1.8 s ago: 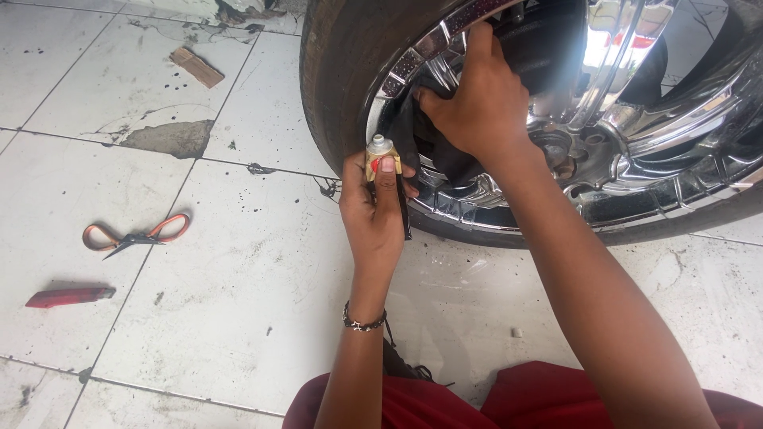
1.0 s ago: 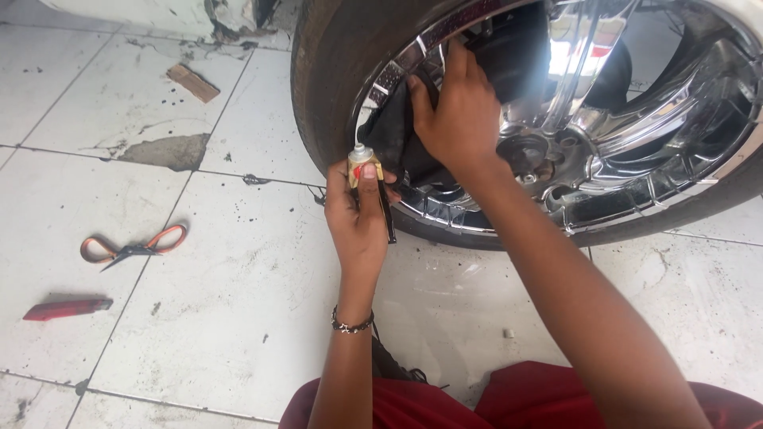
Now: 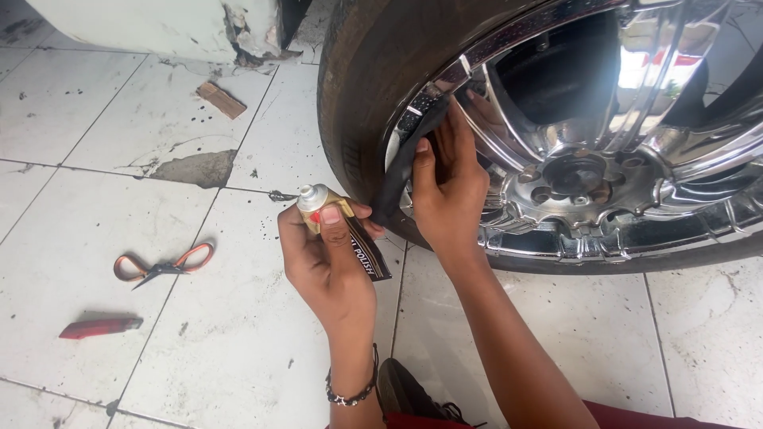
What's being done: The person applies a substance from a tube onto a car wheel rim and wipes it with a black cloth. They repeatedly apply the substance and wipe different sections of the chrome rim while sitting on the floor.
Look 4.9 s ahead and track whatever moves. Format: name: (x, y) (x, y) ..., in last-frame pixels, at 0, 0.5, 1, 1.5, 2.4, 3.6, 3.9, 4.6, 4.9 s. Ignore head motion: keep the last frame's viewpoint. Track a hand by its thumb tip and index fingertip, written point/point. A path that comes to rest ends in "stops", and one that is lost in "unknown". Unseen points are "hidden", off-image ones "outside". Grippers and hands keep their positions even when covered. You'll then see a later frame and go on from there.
tube of metal polish: (343, 234) (345, 224) (340, 226) (327, 229) (327, 226) (342, 224) (351, 229) (391, 234) (395, 235)
black cloth: (403, 161) (405, 140) (398, 150) (395, 159) (394, 154) (392, 161) (404, 192) (462, 276) (464, 279)
left hand: (332, 207)/(336, 205) (336, 200)/(338, 195) (328, 203)/(330, 198) (314, 206)/(319, 200) (315, 203)/(319, 200) (336, 200)/(336, 194) (351, 208)/(349, 206) (409, 234)/(415, 225) (412, 237)/(417, 225)
right hand: (425, 145)/(452, 98) (376, 141)/(448, 84) (363, 169)/(440, 111) (358, 167)/(446, 112) (353, 171)/(448, 110) (367, 183)/(403, 148) (405, 201)/(425, 173) (479, 256)/(496, 195) (482, 263)/(498, 188)

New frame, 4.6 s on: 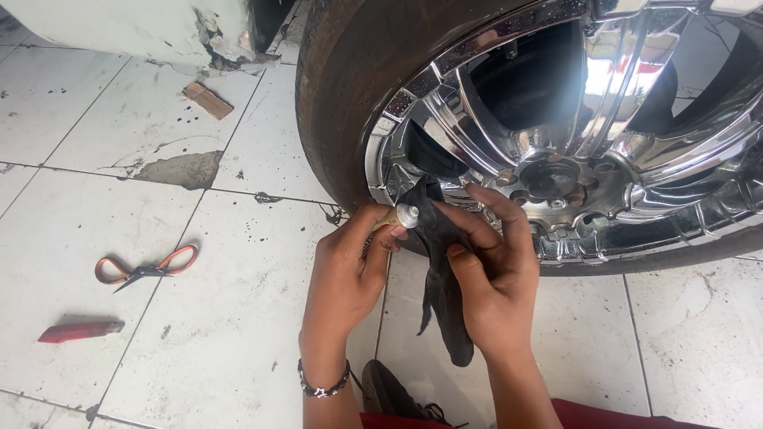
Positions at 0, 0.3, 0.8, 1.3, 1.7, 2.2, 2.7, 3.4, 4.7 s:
tube of metal polish: (374, 228) (378, 228) (381, 230) (391, 232) (381, 220) (334, 218) (331, 215) (334, 217) (347, 219)
black cloth: (441, 268) (443, 271) (444, 275) (442, 279) (446, 285) (413, 211) (397, 144) (395, 148) (387, 148)
left hand: (392, 227)/(398, 219) (394, 231)/(399, 219) (394, 236)/(401, 224) (395, 236)/(396, 229) (389, 220)/(387, 217) (344, 208)/(346, 199) (345, 206)/(346, 200) (349, 211)/(348, 199) (361, 213)/(360, 200)
right hand: (458, 249)/(474, 190) (461, 256)/(476, 183) (461, 258)/(473, 193) (453, 262)/(463, 207) (467, 261)/(449, 206) (434, 208)/(455, 196) (392, 162)/(409, 149) (376, 186)/(406, 166) (377, 179)/(406, 151)

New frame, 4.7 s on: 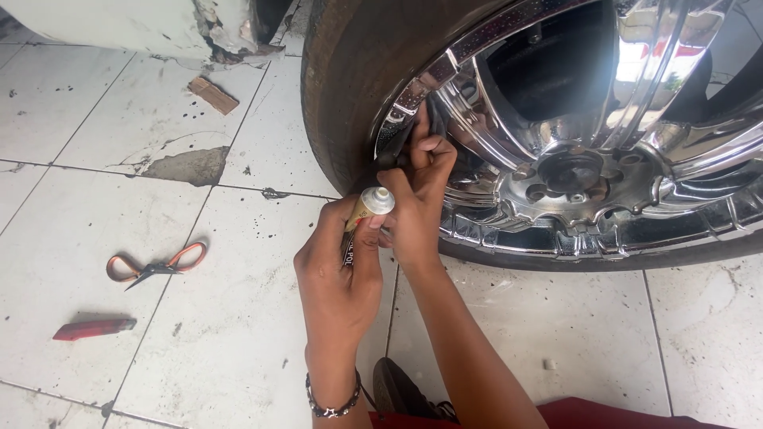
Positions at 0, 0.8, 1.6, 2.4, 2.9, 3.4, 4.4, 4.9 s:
tube of metal polish: (358, 223) (368, 221) (380, 222) (369, 225) (373, 217) (392, 206) (386, 212) (376, 210)
black cloth: (399, 143) (405, 147) (394, 155) (394, 149) (398, 146) (410, 139) (406, 139) (419, 133)
left hand: (374, 216)/(372, 202) (381, 215)/(377, 199) (388, 225)/(385, 204) (388, 216)/(382, 203) (391, 213)/(384, 194) (391, 214)/(396, 187) (394, 210)/(397, 191) (394, 208)/(391, 190)
right hand: (389, 177)/(420, 146) (382, 170)/(412, 145) (378, 178)/(405, 163) (378, 173)/(407, 150) (375, 170)/(404, 145) (373, 166)/(399, 147) (384, 148)/(412, 139) (450, 135)/(471, 97)

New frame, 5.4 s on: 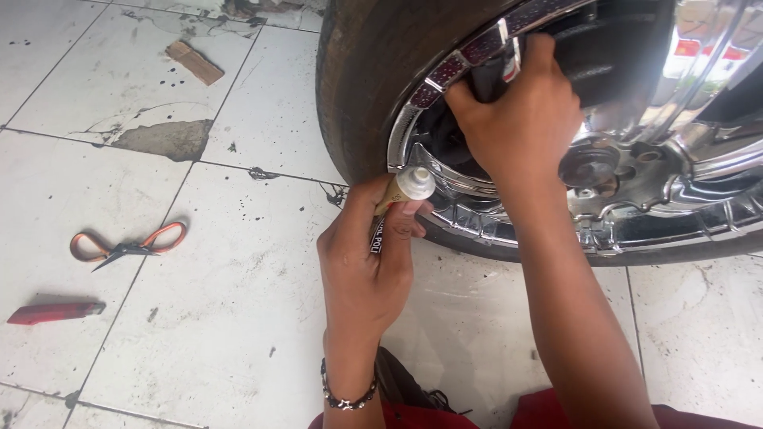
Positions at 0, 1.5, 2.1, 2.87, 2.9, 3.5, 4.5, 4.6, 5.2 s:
tube of metal polish: (390, 205) (396, 216) (404, 220) (488, 242) (491, 240) (573, 268) (534, 290) (493, 290) (410, 292)
black cloth: (465, 110) (480, 159) (478, 161) (579, 269) (577, 276) (557, 300) (562, 332) (580, 323) (528, 128)
left hand: (411, 201)/(409, 182) (419, 211)/(418, 198) (428, 212)/(425, 200) (499, 222)/(493, 209) (506, 222)/(498, 209) (584, 261)/(569, 239) (546, 279)/(548, 269) (489, 271)/(496, 257) (395, 268)/(407, 256)
right hand: (459, 81)/(516, 54) (471, 140)/(504, 84) (472, 150)/(504, 87) (589, 254)/(555, 220) (597, 264)/(563, 236) (538, 276)/(527, 265) (543, 313)/(542, 281) (557, 318)/(572, 262) (517, 156)/(532, 107)

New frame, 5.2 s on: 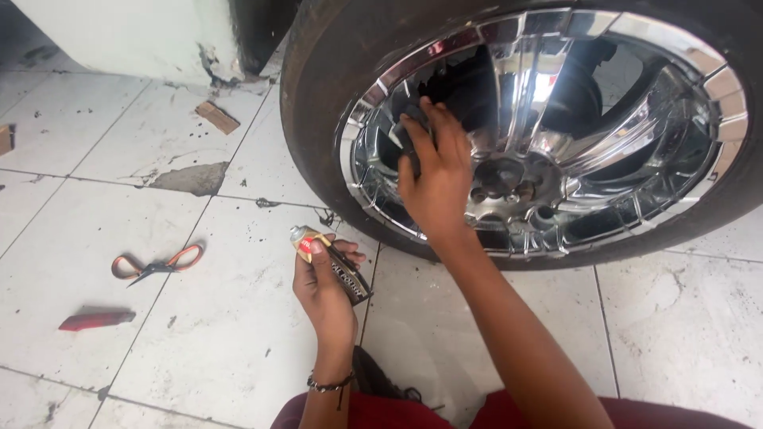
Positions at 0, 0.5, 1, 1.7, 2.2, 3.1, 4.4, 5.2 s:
tube of metal polish: (333, 265) (336, 263) (340, 262) (347, 265) (350, 265) (351, 266) (407, 262) (421, 271)
black cloth: (411, 133) (395, 110) (399, 107) (416, 115) (415, 111) (440, 147) (473, 283) (453, 301)
left hand: (314, 243)/(335, 239) (317, 239)/(341, 235) (323, 238)/(349, 237) (332, 239)/(357, 240) (334, 239)/(360, 239) (339, 241)/(362, 239) (411, 252)/(417, 254) (429, 264)/(427, 269)
right hand: (412, 156)/(406, 117) (385, 126)/(411, 73) (380, 136)/(414, 75) (418, 139)/(430, 98) (401, 149)/(422, 96) (439, 178)/(447, 134) (485, 235)/(482, 255) (440, 269)/(438, 250)

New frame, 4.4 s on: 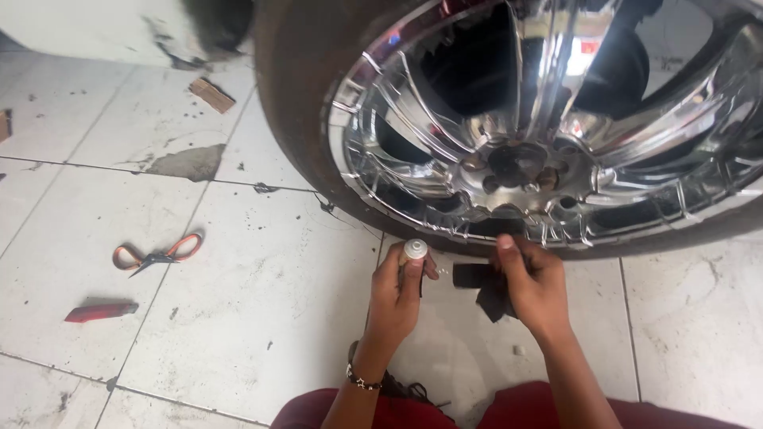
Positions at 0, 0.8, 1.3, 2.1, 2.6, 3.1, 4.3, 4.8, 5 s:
tube of metal polish: (414, 267) (429, 275) (424, 270) (414, 263) (361, 252) (319, 251) (309, 246) stops
black cloth: (489, 290) (466, 314) (455, 323) (454, 322) (448, 321) (405, 268) (434, 272) (387, 244) (429, 261)
left hand: (418, 256)/(425, 257) (439, 268)/(436, 272) (433, 264)/(431, 267) (413, 272)/(413, 263) (362, 238)/(373, 240) (316, 235)/(334, 239) (303, 230)/(324, 232) stops
right hand: (503, 235)/(499, 257) (451, 277)/(449, 255) (449, 276)/(444, 251) (449, 270)/(434, 247) (453, 263)/(433, 226) (390, 216)/(410, 157) (413, 220)/(437, 155) (369, 197)/(384, 135) (399, 208)/(413, 145)

